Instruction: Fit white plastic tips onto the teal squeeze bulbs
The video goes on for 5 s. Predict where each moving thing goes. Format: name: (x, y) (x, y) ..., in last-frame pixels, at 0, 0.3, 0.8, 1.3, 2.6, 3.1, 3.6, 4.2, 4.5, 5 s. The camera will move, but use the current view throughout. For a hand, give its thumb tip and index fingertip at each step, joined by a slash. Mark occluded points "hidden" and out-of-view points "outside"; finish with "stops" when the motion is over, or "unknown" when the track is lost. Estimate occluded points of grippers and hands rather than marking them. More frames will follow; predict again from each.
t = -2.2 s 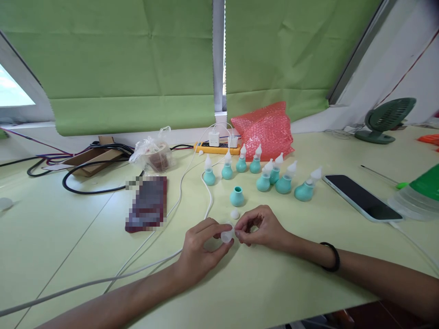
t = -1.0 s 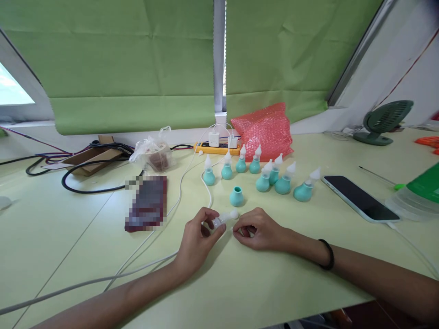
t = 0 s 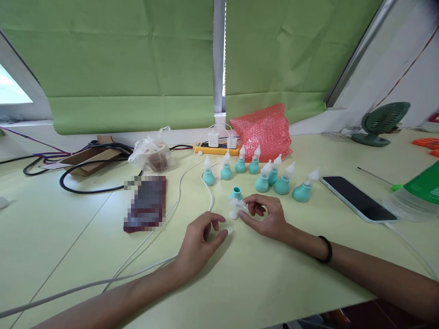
clear plastic tube: (239, 206) (238, 203) (245, 204) (245, 208) (232, 212) stops
white plastic tip: (233, 215) (233, 215) (233, 215) (233, 215) (219, 217) (218, 212) stops
teal squeeze bulb: (261, 184) (261, 184) (261, 184) (261, 184) (261, 184) (261, 184) (261, 184) (262, 190) (254, 203) (240, 223)
white plastic tip: (268, 167) (268, 167) (268, 167) (268, 167) (268, 167) (268, 167) (268, 167) (255, 180) (246, 195) (231, 223)
left hand: (224, 231)/(226, 225) (227, 243)/(234, 239) (228, 246)/(233, 227) (229, 248)/(234, 227) (228, 247)/(233, 228) (227, 248)/(233, 232) (228, 248)/(234, 234) (229, 245)/(233, 225) (223, 231)/(223, 220) (226, 231)/(223, 240)
right hand: (241, 213)/(244, 207) (238, 208)/(238, 201) (245, 206)/(248, 206) (243, 210)/(246, 209) (238, 215)/(238, 212) (246, 201)/(243, 198) (254, 183)/(257, 162) (254, 188)/(257, 169) (237, 223)/(223, 215) (241, 227)/(219, 231)

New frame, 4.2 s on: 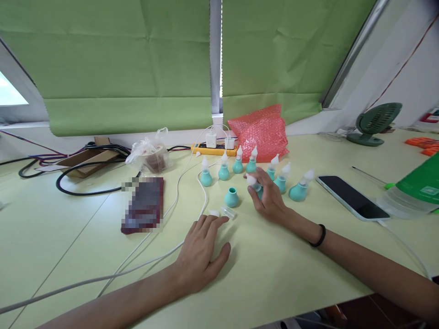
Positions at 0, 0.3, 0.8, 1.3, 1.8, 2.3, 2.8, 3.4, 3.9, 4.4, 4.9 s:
teal squeeze bulb: (259, 190) (250, 202) (237, 223) (238, 224) (239, 225) (241, 226) (248, 231) (246, 241) (245, 242) (246, 244) (247, 248)
white plastic tip: (251, 180) (242, 196) (228, 223) (224, 225) (227, 234) (230, 219) (233, 217) (237, 215) stops
left hand: (226, 245)/(230, 224) (220, 231)/(220, 220) (223, 231)/(221, 240) (222, 230)/(219, 245) (223, 238)/(221, 250) (226, 246)/(229, 230) (226, 236)/(226, 232) (228, 237)/(229, 239) (222, 230)/(227, 236) (223, 235)/(227, 235) (222, 234)/(224, 236)
right hand: (251, 188)/(253, 170) (234, 223)/(220, 215) (238, 227)/(217, 232) (233, 229)/(221, 219) (232, 243)/(229, 233) (234, 224)/(227, 215) (235, 236)/(228, 227) (232, 224)/(231, 240) (232, 224)/(222, 226) (230, 220)/(223, 227) (230, 220)/(226, 232)

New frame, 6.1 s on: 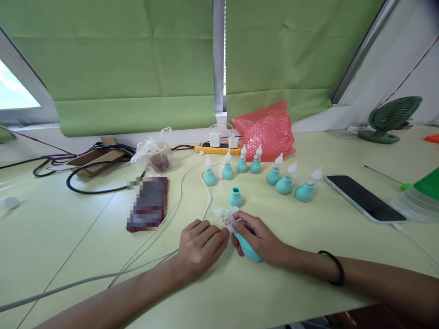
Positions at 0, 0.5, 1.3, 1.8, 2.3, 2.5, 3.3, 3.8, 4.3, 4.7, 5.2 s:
teal squeeze bulb: (250, 249) (251, 236) (241, 247) (238, 249) (236, 253) (237, 254) (252, 197) (248, 193) stops
clear plastic tube: (232, 225) (239, 212) (225, 244) (223, 247) (222, 251) (222, 252) (223, 224) (224, 225) (224, 226) (223, 227) (220, 228)
teal squeeze bulb: (284, 186) (284, 186) (284, 186) (284, 186) (284, 186) (284, 186) (284, 186) (284, 186) (284, 186) (278, 192) (270, 201)
white plastic tip: (292, 168) (292, 168) (292, 168) (292, 168) (292, 168) (292, 168) (292, 168) (292, 168) (292, 168) (291, 178) (288, 192)
clear plastic tube: (289, 176) (289, 176) (289, 176) (289, 176) (289, 176) (289, 176) (289, 176) (289, 176) (289, 176) (285, 185) (280, 196)
left hand: (226, 234)/(226, 238) (220, 227)/(221, 233) (227, 236)/(219, 248) (227, 240)/(220, 256) (226, 237)/(214, 258) (222, 230)/(212, 255) (217, 229)/(227, 221) (217, 230)/(227, 222) (219, 232)/(229, 223) (216, 228)/(228, 224) (219, 231)/(229, 224)
right hand: (232, 222)/(231, 232) (241, 210)/(237, 217) (229, 257)/(228, 241) (225, 258)/(229, 250) (224, 264)/(224, 250) (228, 264)/(230, 256) (254, 186)/(250, 189) (249, 186)/(247, 182) (252, 186)/(254, 176) (264, 172)/(267, 158) (267, 177)/(261, 170)

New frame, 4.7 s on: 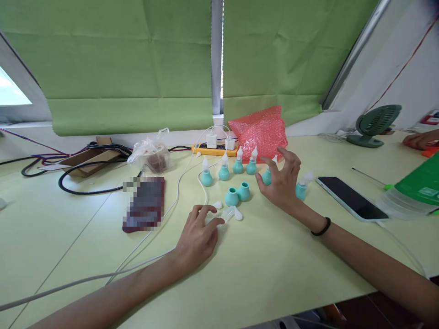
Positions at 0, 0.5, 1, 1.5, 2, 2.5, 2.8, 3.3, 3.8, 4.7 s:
teal squeeze bulb: (272, 192) (265, 200) (256, 209) (244, 255) (234, 249) (229, 248) (231, 250) (223, 240) (247, 238) (240, 255)
white plastic tip: (284, 178) (282, 191) (280, 206) (258, 258) (252, 235) (248, 220) (246, 214) hidden hidden (245, 214)
clear plastic tube: (279, 185) (275, 196) (269, 208) (263, 217) (257, 226) (251, 234) (252, 234) (239, 219) (233, 232) (229, 226)
left hand: (213, 228)/(225, 224) (216, 231)/(225, 223) (231, 247)/(226, 220) (246, 285)/(247, 241) (231, 257)/(228, 252) (232, 259)/(227, 243) (233, 261)/(226, 248) (225, 249)/(219, 240) (222, 240)/(219, 240) (220, 232)/(224, 233)
right hand: (259, 173)/(262, 160) (262, 178)/(257, 172) (261, 215)/(264, 225) (254, 281)/(284, 307) (258, 292)/(296, 304) (253, 192)/(260, 200) (242, 205)/(246, 210) (242, 231)/(235, 213) (232, 240)/(239, 231) (229, 237)/(228, 244)

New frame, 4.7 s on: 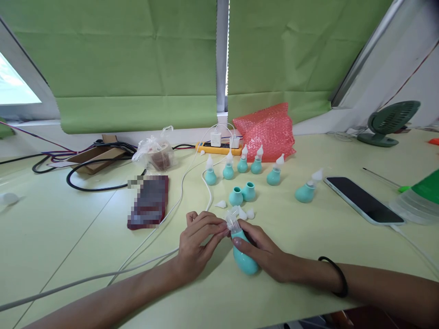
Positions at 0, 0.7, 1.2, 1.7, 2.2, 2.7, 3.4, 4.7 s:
teal squeeze bulb: (245, 256) (244, 253) (243, 253) (243, 250) (244, 248) (243, 252) (244, 247) (245, 244)
left hand: (224, 232)/(229, 234) (223, 229)/(228, 229) (224, 230)/(226, 234) (222, 224)/(227, 222) (225, 227)/(227, 228) (223, 229)/(225, 232) (222, 226)/(223, 232) (214, 211)/(219, 209)
right hand: (234, 238)/(233, 244) (233, 239)/(238, 243) (231, 240)/(241, 245) (231, 237)/(234, 241) (231, 236)/(240, 241) (230, 238)/(240, 243) (233, 228)/(242, 237) (233, 230)/(233, 233)

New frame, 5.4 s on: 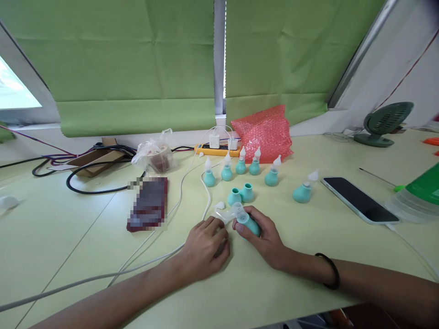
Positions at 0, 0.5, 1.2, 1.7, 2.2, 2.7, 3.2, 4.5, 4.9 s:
teal squeeze bulb: (251, 227) (242, 251) (239, 253) (238, 250) (236, 247) (255, 231) (260, 184) (259, 188) (259, 188)
clear plastic tube: (239, 213) (221, 244) (221, 244) (222, 244) (220, 244) (220, 226) (226, 227) stops
teal squeeze bulb with white tip: (273, 174) (273, 174) (273, 174) (273, 174) (273, 174) (273, 174) (273, 174) (276, 173) (280, 186)
left hand: (227, 241)/(228, 243) (229, 246)/(220, 244) (231, 238)/(218, 256) (228, 234)/(216, 253) (227, 233)/(215, 252) (222, 217)/(216, 238) (220, 232)/(230, 221) (218, 233)/(227, 227) (221, 229)/(226, 224)
right hand: (238, 225)/(237, 223) (229, 256)/(229, 253) (227, 259)/(227, 252) (226, 261)/(226, 251) (226, 260)/(227, 250) (246, 237)/(242, 229) (259, 177)/(257, 174) (261, 172)/(272, 157) (264, 189)/(261, 176)

